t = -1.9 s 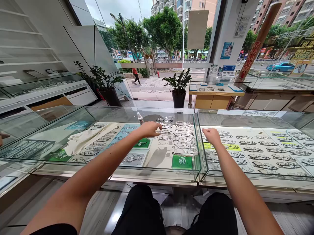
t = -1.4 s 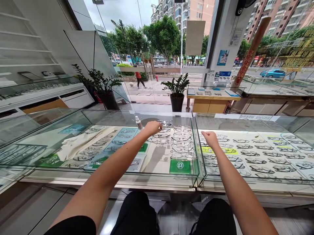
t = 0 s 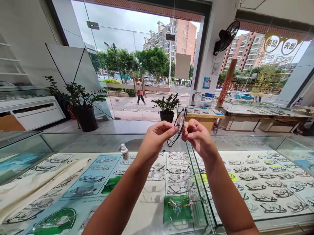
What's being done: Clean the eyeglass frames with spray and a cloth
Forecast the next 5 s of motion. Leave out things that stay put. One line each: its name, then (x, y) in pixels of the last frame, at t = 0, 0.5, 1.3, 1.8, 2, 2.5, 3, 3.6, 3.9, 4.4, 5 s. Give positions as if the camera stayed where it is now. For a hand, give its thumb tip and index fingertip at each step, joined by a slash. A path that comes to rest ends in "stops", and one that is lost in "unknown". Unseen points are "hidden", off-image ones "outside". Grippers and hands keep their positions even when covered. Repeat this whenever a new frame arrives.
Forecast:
thin dark-rimmed eyeglasses: (178, 127) (181, 128) (181, 129) (177, 131) (175, 132) (176, 129) (172, 131) (176, 126) (178, 125) (178, 142) (187, 155)
left hand: (179, 128)/(174, 131) (183, 131)/(178, 133) (180, 131)/(178, 133) (176, 133)/(173, 137) (173, 133)/(171, 137) (176, 130)/(174, 134) (171, 123)/(168, 128) (176, 127)/(174, 132) (179, 129)/(175, 134) (176, 145)/(178, 146) (132, 154)/(128, 152)
right hand: (187, 136)/(196, 132) (183, 132)/(197, 133) (189, 130)/(197, 134) (205, 125)/(202, 129) (211, 126)/(207, 130) (183, 134)/(176, 130) (188, 132)/(184, 130) (179, 137)/(177, 127) (178, 135)/(175, 130) (178, 146)/(177, 146) (187, 158)/(186, 158)

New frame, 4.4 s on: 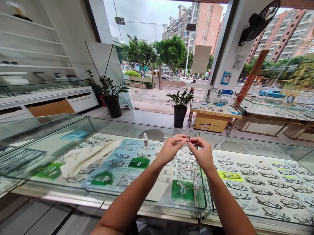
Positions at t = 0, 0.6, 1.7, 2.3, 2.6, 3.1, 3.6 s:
thin dark-rimmed eyeglasses: (189, 138) (195, 150) (189, 133) (187, 133) (189, 131) (195, 131) (202, 134)
small white spray bottle: (146, 140) (146, 140) (172, 126) (180, 128) (180, 129) (183, 134) (160, 126)
left hand: (187, 141)/(189, 142) (150, 141)/(147, 140) (171, 116)/(173, 135) (181, 122)/(178, 136) (181, 122)/(178, 137) (190, 131)/(180, 140) (164, 130)/(162, 127)
right hand: (189, 142)/(188, 142) (194, 152)/(194, 152) (187, 131)/(186, 134) (185, 132)/(185, 136) (187, 130)/(186, 134) (193, 125)/(192, 129) (202, 131)/(201, 134)

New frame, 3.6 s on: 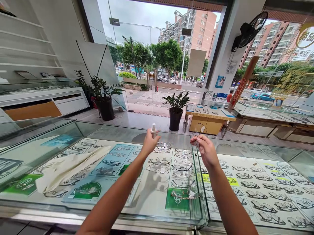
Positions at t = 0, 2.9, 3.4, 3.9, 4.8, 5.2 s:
thin dark-rimmed eyeglasses: (198, 140) (227, 176) (224, 177) (216, 177) (183, 186) (180, 192)
small white spray bottle: (154, 131) (130, 145) stops
cream cleaning cloth: (66, 170) (47, 194) (35, 197) (72, 193) (161, 184) (167, 192)
left hand: (159, 136)/(156, 132) (66, 194)/(50, 196) (56, 182)/(51, 179) unknown
right hand: (198, 137)/(197, 140) (228, 180)/(225, 177) (225, 182)/(223, 179) (216, 182)/(214, 181) (183, 185)/(182, 190) (179, 190)/(177, 197)

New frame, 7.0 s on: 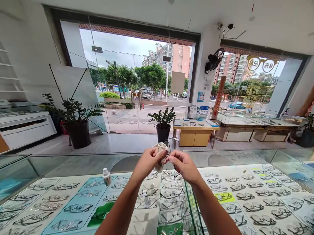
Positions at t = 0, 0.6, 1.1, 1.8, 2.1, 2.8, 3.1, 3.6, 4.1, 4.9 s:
thin dark-rimmed eyeglasses: (169, 157) (168, 154) (169, 156) (166, 160) (169, 156) (167, 159) (168, 160) (167, 161) (173, 148) (172, 147)
cream cleaning cloth: (161, 155) (170, 147) (169, 149) (167, 152) (169, 149) (168, 151) (168, 150) (168, 151) (166, 152) (170, 158)
left hand: (168, 150)/(157, 158) (166, 147)/(168, 150) (169, 150)/(167, 152) (165, 147)/(167, 152) (168, 152)/(168, 151) (163, 146)/(166, 153) (166, 148)/(167, 151) (165, 147)/(167, 151) (165, 147)/(169, 149) (175, 154)/(175, 154)
right hand: (169, 156)/(168, 163) (168, 155)/(167, 160) (167, 157)/(163, 161) (165, 161)/(163, 163) (168, 158)/(166, 160) (167, 160)/(165, 163) (166, 160)/(165, 162) (166, 160)/(164, 162) (177, 147)/(174, 149) (173, 148)/(171, 150)

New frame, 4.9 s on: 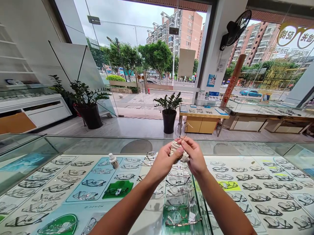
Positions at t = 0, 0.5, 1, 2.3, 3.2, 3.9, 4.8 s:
cream cleaning cloth: (178, 151) (175, 152) (174, 151) (177, 150) (178, 158) (177, 160) (175, 163)
left hand: (184, 148)/(183, 147) (177, 142)/(180, 143) (179, 144)/(180, 144) (182, 147)/(182, 141) (182, 148)/(184, 144) (178, 147)/(180, 152) (180, 145)/(176, 156)
right hand: (182, 141)/(178, 143) (177, 148)/(173, 141) (180, 146)/(173, 141) (182, 143)/(175, 139) (182, 144)/(180, 144) (181, 146)/(179, 147) (181, 146)/(180, 148)

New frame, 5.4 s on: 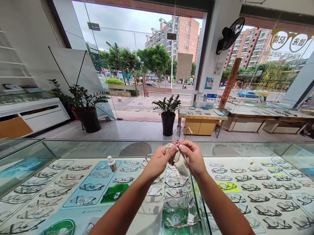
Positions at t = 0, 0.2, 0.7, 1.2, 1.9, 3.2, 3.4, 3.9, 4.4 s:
thin dark-rimmed eyeglasses: (178, 144) (182, 145) (191, 169) (207, 214) (188, 223) (175, 140) stops
cream cleaning cloth: (178, 161) (182, 161) (148, 202) (87, 210) (85, 219) stops
left hand: (178, 146)/(177, 156) (177, 150)/(180, 157) (140, 190)/(146, 183) (89, 199)/(78, 190) (179, 225)/(168, 185) (169, 145)/(156, 135) (169, 145)/(155, 137) (171, 144)/(154, 136) (172, 144)/(156, 136)
right hand: (179, 145)/(178, 147) (184, 146)/(182, 147) (196, 171)/(193, 171) (214, 210)/(210, 211) (199, 218)/(196, 223) (184, 151)/(193, 134) (182, 148)/(189, 135) (181, 146)/(187, 134) (183, 145)/(190, 134)

